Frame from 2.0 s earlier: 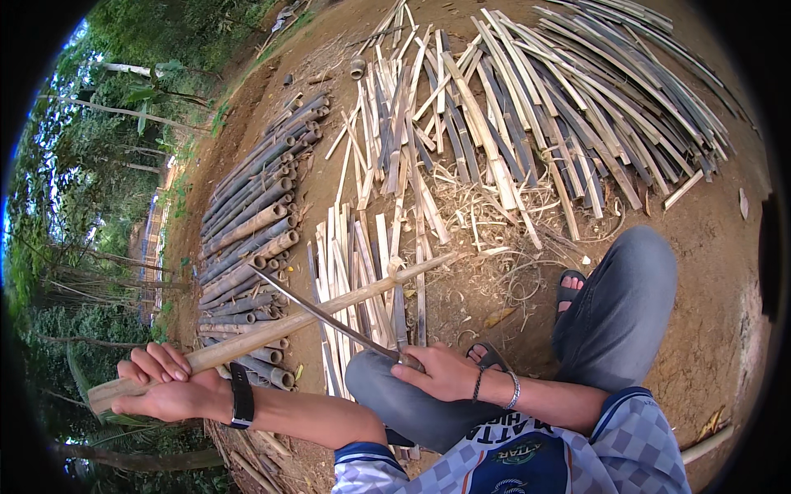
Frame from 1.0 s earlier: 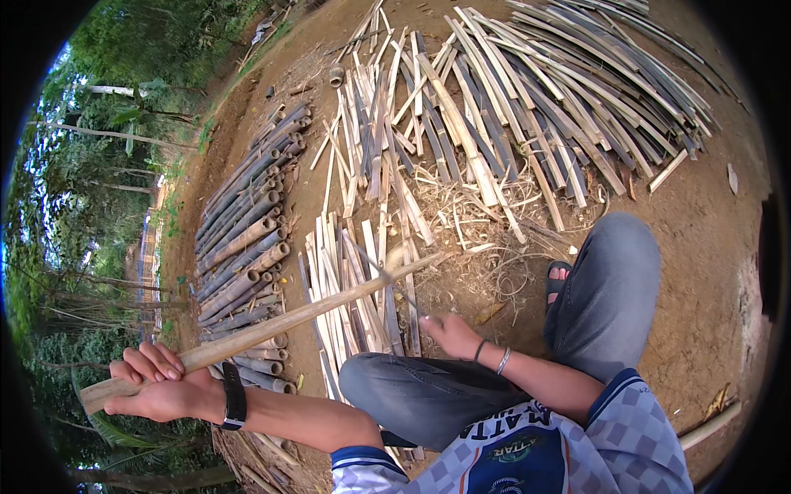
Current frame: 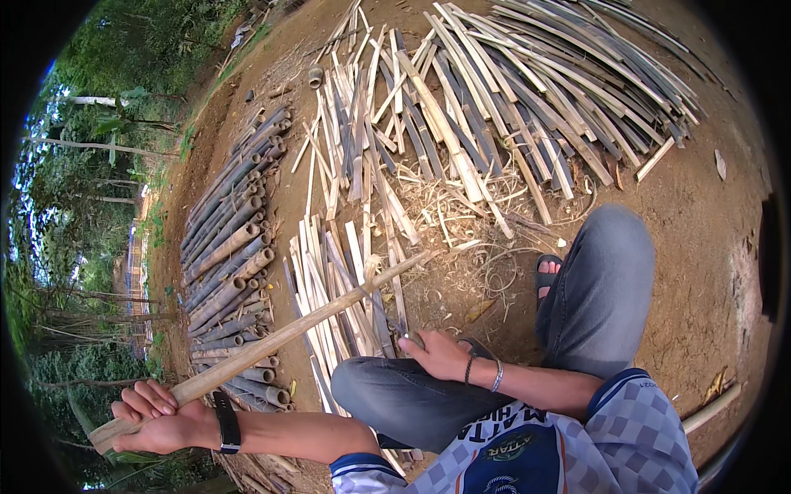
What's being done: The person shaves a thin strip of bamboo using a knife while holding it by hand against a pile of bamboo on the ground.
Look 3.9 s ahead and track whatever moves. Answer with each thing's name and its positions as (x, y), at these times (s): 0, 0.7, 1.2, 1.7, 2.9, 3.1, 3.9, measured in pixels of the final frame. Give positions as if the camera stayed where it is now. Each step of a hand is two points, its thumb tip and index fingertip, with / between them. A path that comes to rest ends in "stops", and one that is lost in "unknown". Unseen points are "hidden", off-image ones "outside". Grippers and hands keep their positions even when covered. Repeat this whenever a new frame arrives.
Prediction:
long pale bamboo strip: (279, 338) (281, 339) (260, 351) (219, 373) (181, 359) (174, 356) (195, 353)
long dark-bladed knife: (376, 316) (372, 313) (396, 275) (367, 267) (398, 261) (356, 255) (387, 301)
right hand: (401, 347)/(417, 350) (399, 351)/(414, 351) (422, 311)/(429, 328) (416, 323)/(422, 333) (432, 293)/(446, 309) (411, 305)/(427, 322) (403, 332)/(420, 328)

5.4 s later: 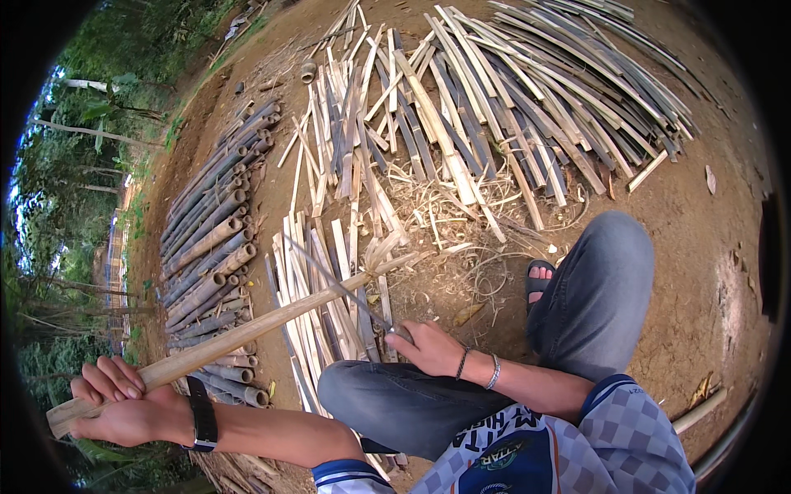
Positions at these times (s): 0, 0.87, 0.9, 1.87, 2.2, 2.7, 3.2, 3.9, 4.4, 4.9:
long pale bamboo strip: (252, 330) (261, 333) (261, 333) (273, 324) (268, 329) (271, 335) (274, 345) (273, 345) (268, 350) (281, 358)
long dark-bladed knife: (349, 294) (374, 289) (351, 292) (330, 309) (399, 291) (398, 296) (351, 303) (370, 290) (380, 291) (381, 291)
left hand: (75, 430)/(96, 391) (78, 441)/(100, 401) (77, 441)/(100, 401) (79, 437)/(101, 397) (80, 439)/(102, 399) (87, 454)/(107, 416) (101, 474)/(123, 439) (101, 478)/(123, 440) (108, 475)/(125, 438) (351, 303)/(345, 308)
right hand: (388, 336)/(407, 344) (396, 328)/(415, 334) (390, 334)/(409, 338) (386, 341)/(405, 345) (408, 323)/(426, 335) (410, 321)/(430, 346) (401, 340)/(415, 356) (408, 328)/(424, 350) (410, 323)/(424, 349) (401, 322)/(414, 346)

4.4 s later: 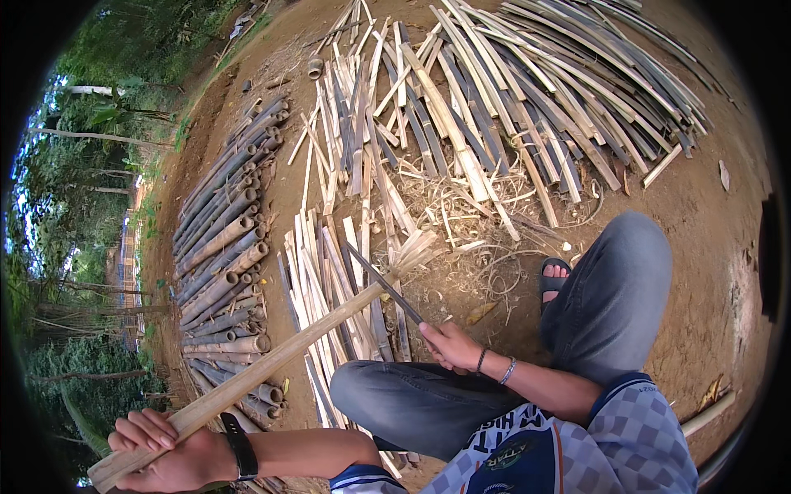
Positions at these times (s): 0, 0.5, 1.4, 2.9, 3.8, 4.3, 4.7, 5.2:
long pale bamboo strip: (277, 357) (293, 359) (280, 185) (284, 186) (265, 199) (238, 325) (246, 375) (245, 348)
long dark-bladed knife: (392, 291) (393, 291) (396, 275) (409, 279) (402, 270) (402, 280) (374, 309) (403, 300)
left hand: (122, 481)/(138, 446) (363, 303)/(357, 308) (364, 250)/(359, 252) (366, 253)/(364, 254) (361, 264)/(359, 256) (199, 316)/(217, 305) (171, 409)/(197, 398) (178, 392)/(207, 363)
right hand: (422, 324)/(437, 350) (413, 322)/(426, 346) (425, 301)/(433, 327) (434, 297)/(442, 323) (431, 304)/(441, 326) (424, 319)/(439, 319) (413, 344)/(428, 340) (433, 335)/(445, 341)

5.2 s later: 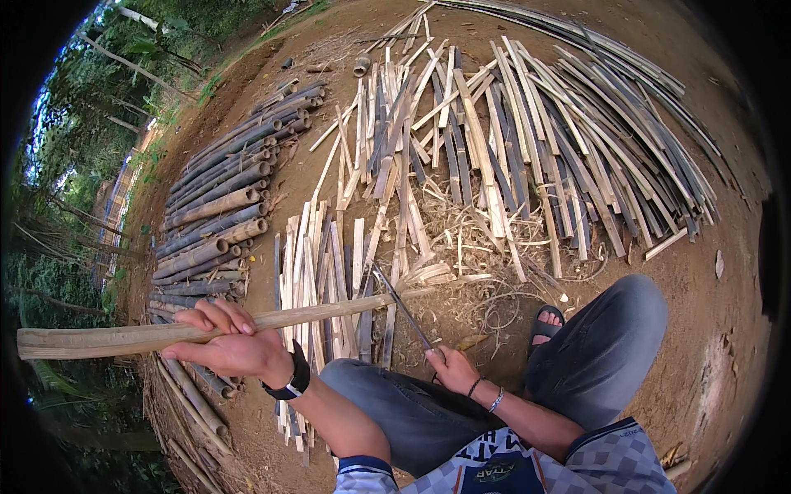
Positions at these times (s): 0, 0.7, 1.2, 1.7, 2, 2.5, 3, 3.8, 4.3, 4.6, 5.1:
long pale bamboo strip: (257, 322) (266, 301) (267, 305) (284, 301) (294, 300) (300, 296) (300, 300) (305, 297) (304, 298) (307, 299) (299, 304)
long dark-bladed knife: (405, 312) (405, 307) (389, 316) (356, 309) (416, 309) (395, 301) (368, 299) (421, 309) (419, 308) (428, 306) (429, 309)
left hand: (163, 354)/(207, 329) (164, 330)/(214, 300) (161, 329)/(211, 304) (158, 327)/(211, 298) (158, 318)/(210, 292) (160, 322)/(212, 296) (159, 327)/(212, 299) (164, 325)/(217, 299) (162, 330)/(216, 302) (160, 333)/(213, 306) (155, 328)/(207, 305)
right hand: (429, 353)/(437, 362) (425, 351)/(427, 368) (413, 362)/(419, 362) (395, 357)/(405, 360) (422, 339)/(428, 352) (412, 348)/(423, 361) (404, 354)/(414, 360) (424, 344)/(432, 357) (425, 339)/(436, 353) (435, 341)/(445, 356) (437, 336)/(445, 357)

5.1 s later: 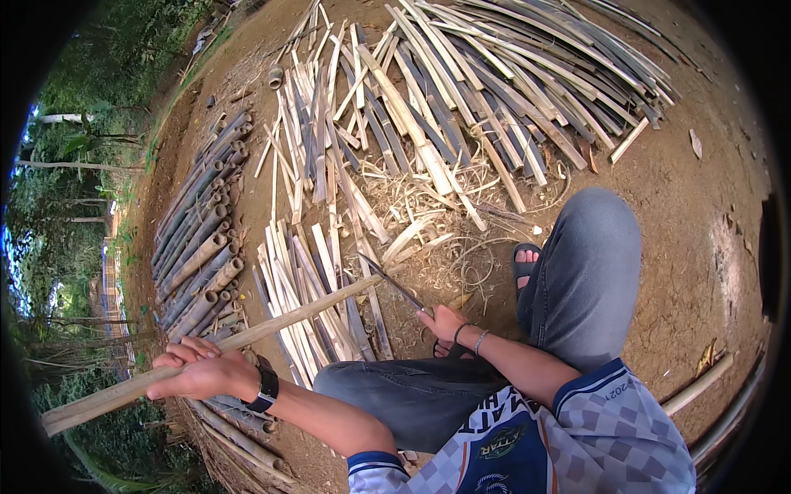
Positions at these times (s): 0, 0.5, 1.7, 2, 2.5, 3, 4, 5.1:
long dark-bladed knife: (398, 288) (398, 281) (381, 291) (371, 293) (356, 297) (360, 295) (375, 295) (323, 311)
right hand: (414, 312)/(432, 329) (417, 311)/(433, 318) (410, 321)/(424, 331) (403, 326)/(414, 325) (399, 328)/(412, 326) (399, 326)/(414, 328) (393, 322)/(411, 331) (375, 345)/(389, 346)

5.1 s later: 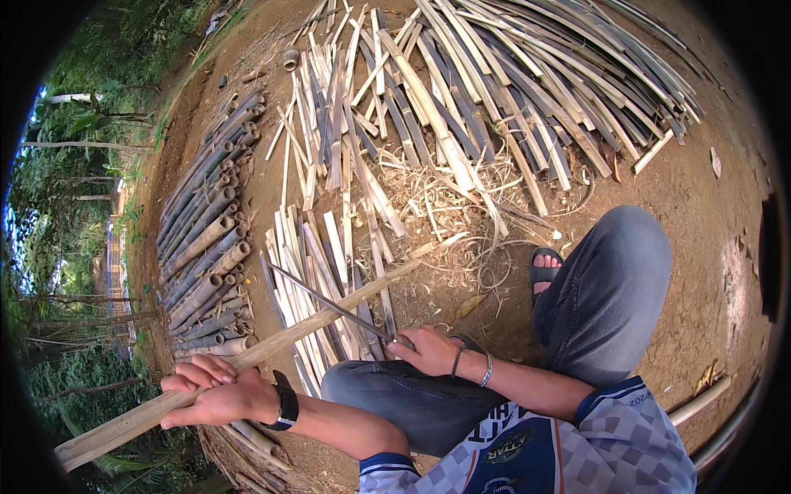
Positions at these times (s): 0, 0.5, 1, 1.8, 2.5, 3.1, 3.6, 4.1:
long dark-bladed knife: (336, 308) (322, 312) (328, 306) (378, 289) (338, 304) (410, 282) (426, 282) (423, 275)
right hand: (390, 347)/(403, 346) (384, 345)/(398, 345) (394, 339)/(408, 343) (406, 325)/(421, 335) (395, 340)/(410, 341) (421, 324)/(435, 329) (425, 315)/(439, 324) (432, 308)/(448, 320)

